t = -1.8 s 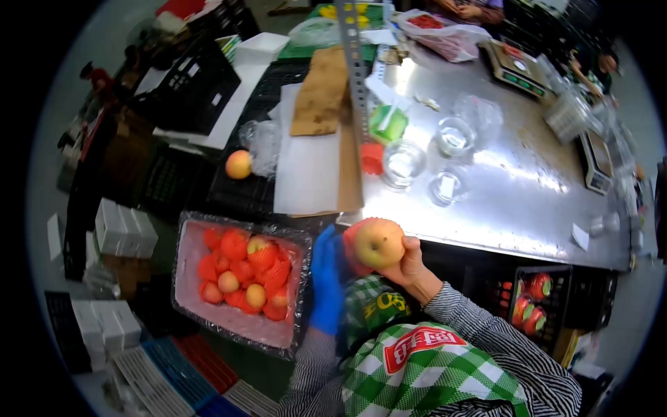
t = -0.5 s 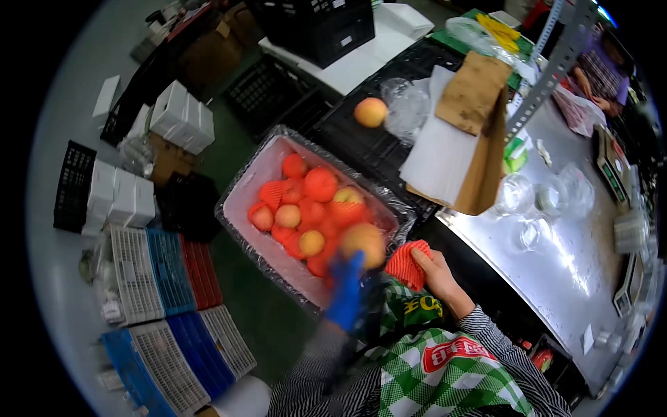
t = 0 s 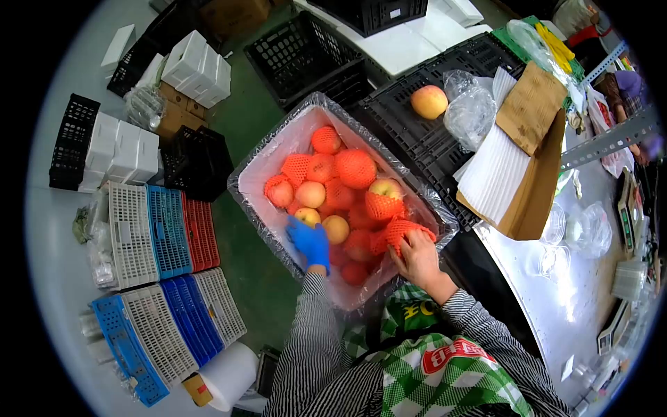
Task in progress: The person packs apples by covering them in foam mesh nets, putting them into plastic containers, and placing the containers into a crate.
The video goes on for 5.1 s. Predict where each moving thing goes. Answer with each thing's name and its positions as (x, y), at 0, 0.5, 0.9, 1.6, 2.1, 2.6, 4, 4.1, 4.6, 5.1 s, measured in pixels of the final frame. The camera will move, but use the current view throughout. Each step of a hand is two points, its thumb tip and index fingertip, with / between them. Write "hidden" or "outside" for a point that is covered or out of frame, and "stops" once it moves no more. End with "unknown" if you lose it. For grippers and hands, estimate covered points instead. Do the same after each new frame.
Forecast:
red foam net: (409, 234) (418, 224) (408, 213) (375, 222) (396, 232) (397, 230) (361, 188) (373, 191) (437, 294) (563, 289)
red apple: (278, 191) (278, 191) (278, 191) (278, 191) (278, 191) (282, 189) (343, 217) (358, 221) (439, 255) (474, 262)
red-yellow apple: (385, 194) (387, 193) (368, 222) (340, 223) (309, 210) (322, 209) stops
red foam net: (381, 206) (382, 224) (382, 241) (354, 244) (330, 214) (341, 216) hidden hidden hidden hidden
left hand: (314, 220)/(291, 217) (405, 197)/(366, 185) (379, 233)/(355, 209) (348, 218)/(332, 208) (320, 216)/(302, 191) (288, 195)/(275, 174) (325, 198)/(320, 193) (335, 207)/(334, 201) (442, 245)/(438, 218) (493, 247)/(498, 251)
right hand: (395, 247)/(401, 243) (406, 238)/(409, 227) (398, 226)/(403, 214) (367, 247)/(371, 240) (393, 251)/(398, 243) (391, 246)/(398, 243) (340, 243)/(371, 191) (354, 245)/(383, 190) (478, 237)/(432, 242) (566, 298)/(567, 286)

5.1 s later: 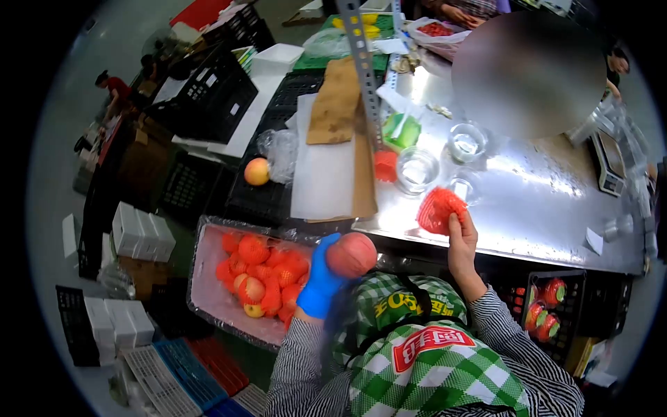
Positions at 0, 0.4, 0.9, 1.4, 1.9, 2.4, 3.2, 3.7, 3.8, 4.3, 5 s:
red foam net: (440, 211) (445, 238) (438, 248) (442, 246) (469, 231) (497, 219) (496, 217) (464, 227) (472, 229) (501, 213) (478, 205)
red apple: (351, 255) (435, 246) (431, 272) (443, 265) (489, 233) (511, 205) (516, 207) (482, 221) (489, 223) (515, 203) (487, 192)
clear plastic container: (461, 190) (461, 190) (461, 190) (461, 190) (461, 190) (461, 190) (461, 190) (461, 190) (461, 190) (461, 190) (463, 210)
left hand: (334, 237)/(351, 235) (414, 251)/(404, 231) (416, 254)/(423, 251) (413, 260)/(425, 256) (466, 232)/(464, 214) (497, 250)/(489, 224) (487, 237)/(496, 213) (458, 214)/(452, 211) (467, 219)/(460, 214) (462, 202)/(448, 202) (451, 198)/(461, 199)
right hand: (449, 215)/(446, 204) (431, 261)/(439, 227) (415, 294)/(429, 257) (458, 267)/(441, 241) (473, 240)/(473, 226) (504, 223)/(491, 204) (484, 230)/(499, 205) (489, 231)/(479, 225) (479, 234)/(476, 221) (507, 213)/(502, 205) (488, 198)/(475, 198)

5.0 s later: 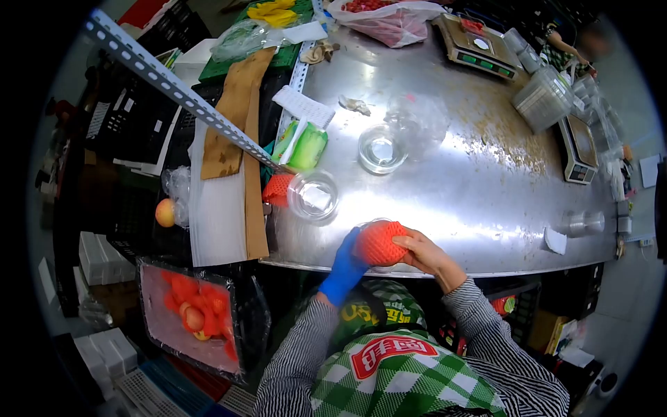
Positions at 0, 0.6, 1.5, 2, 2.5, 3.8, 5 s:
red foam net: (382, 243) (351, 254) (313, 268) (292, 279) (295, 287) (391, 336) hidden
red apple: (382, 243) (351, 254) (313, 268) (292, 279) (295, 287) (391, 336) hidden
clear plastic container: (373, 240) (354, 253) (313, 268) (292, 281) (299, 287) (386, 334) hidden
clear lid with green label: hidden hidden hidden (383, 147) (318, 278) (393, 338) hidden
left hand: (353, 231)/(371, 226) (329, 239)/(352, 229) (285, 265)/(308, 245) (266, 279)/(288, 262) (277, 283)/(302, 266) (384, 314)/(403, 318) (355, 265)/(359, 265)
right hand: (394, 238)/(382, 231) (355, 258)/(366, 234) (336, 263)/(328, 228) (381, 170)/(389, 168) (341, 251)/(331, 253) (432, 368)/(437, 325) (444, 249)/(450, 241)

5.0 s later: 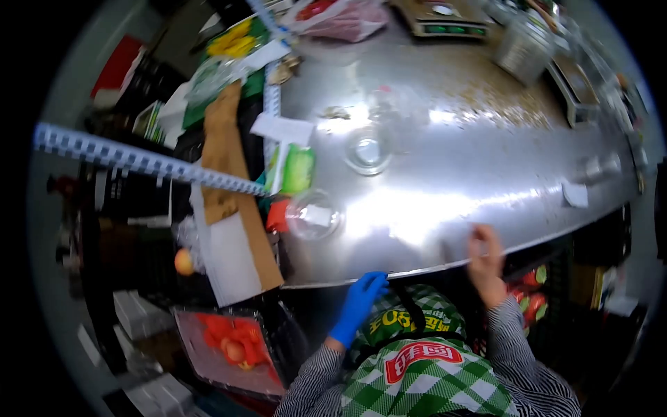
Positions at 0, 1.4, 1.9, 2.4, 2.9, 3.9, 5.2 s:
red-yellow apple: hidden (251, 350) (255, 357) (259, 361) stops
red foam net: hidden (243, 367) (235, 377) (231, 374) (231, 374) (231, 374) hidden
apple in red foam net: (221, 331) (221, 331) (218, 332) (227, 333) (236, 344) (211, 354) (211, 354)
left hand: (381, 278)/(385, 275) (241, 359)/(225, 358) (234, 371)/(221, 371) (225, 362)/(210, 360) (234, 359)/(220, 353) (232, 361)/(221, 357) (225, 367)/(207, 347)
right hand: (468, 240)/(472, 230) (252, 337)/(241, 329) (223, 344)/(201, 335) (232, 345)/(209, 337) (222, 354)/(225, 334) (197, 346)/(196, 339) (224, 369)/(210, 336)

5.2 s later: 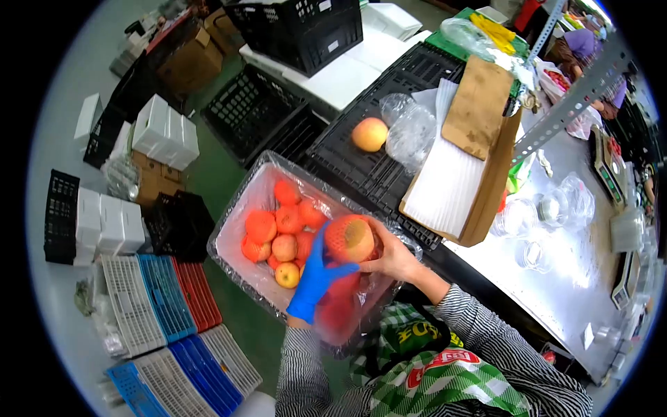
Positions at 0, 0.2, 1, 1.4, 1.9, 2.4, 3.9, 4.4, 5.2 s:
red foam net: hidden hidden hidden (336, 259) (267, 253) (272, 257) stops
red-yellow apple in foam net: (349, 239) (367, 211) (382, 163) stops
large yellow-red apple: hidden hidden hidden hidden (336, 284) (336, 284) (399, 283) (471, 283) (504, 306)
red foam net: hidden hidden hidden hidden (336, 284) (336, 284) (434, 299) (496, 273) (524, 303)
left hand: (355, 265)/(330, 225) (377, 238)/(354, 187) (384, 181)/(366, 138) (343, 273)/(330, 249) (279, 263)/(253, 252) (315, 286)/(308, 282) (390, 287)/(392, 266) (462, 283)/(450, 259) (494, 276)/(500, 299)
right hand: (356, 267)/(362, 218) (375, 242)/(393, 189) (380, 285)/(376, 270) (370, 280)/(365, 262) (339, 258)/(323, 247) (339, 269)/(316, 246) (441, 278)/(425, 284) (486, 291)/(483, 264) (521, 325)/(526, 294)

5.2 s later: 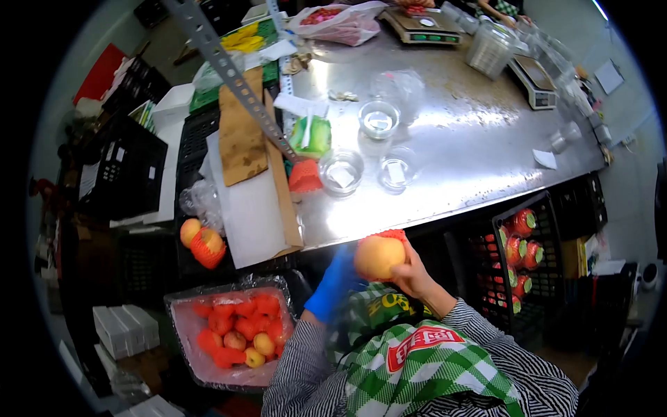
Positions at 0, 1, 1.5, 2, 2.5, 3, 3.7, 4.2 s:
large yellow-red apple: (379, 257) (397, 213) (400, 168) (395, 202) (368, 233) (376, 233) (425, 274) (502, 292)
red foam net: (393, 240) (400, 210) (404, 163) (398, 198) (370, 231) (380, 231) (435, 277) (505, 292)
clear plastic container: (396, 172) (396, 172) (394, 167) (389, 207) (366, 237) (375, 234) (421, 275) (497, 292)
clear lid with green label: hidden hidden hidden hidden (381, 115) (412, 178) (438, 278) (513, 290)
left hand: (340, 248)/(372, 256) (401, 202)/(387, 194) (380, 169)/(390, 175) (371, 193)/(385, 186) (338, 232)/(355, 214) (354, 230)/(369, 213) (430, 273)/(432, 258) (506, 272)/(505, 266)
right hand: (387, 273)/(380, 235) (411, 211)/(403, 201) (407, 167)/(411, 154) (409, 189)/(401, 179) (389, 131)/(388, 130) (421, 154)/(405, 151) (428, 295)/(449, 258) (534, 300)/(515, 280)

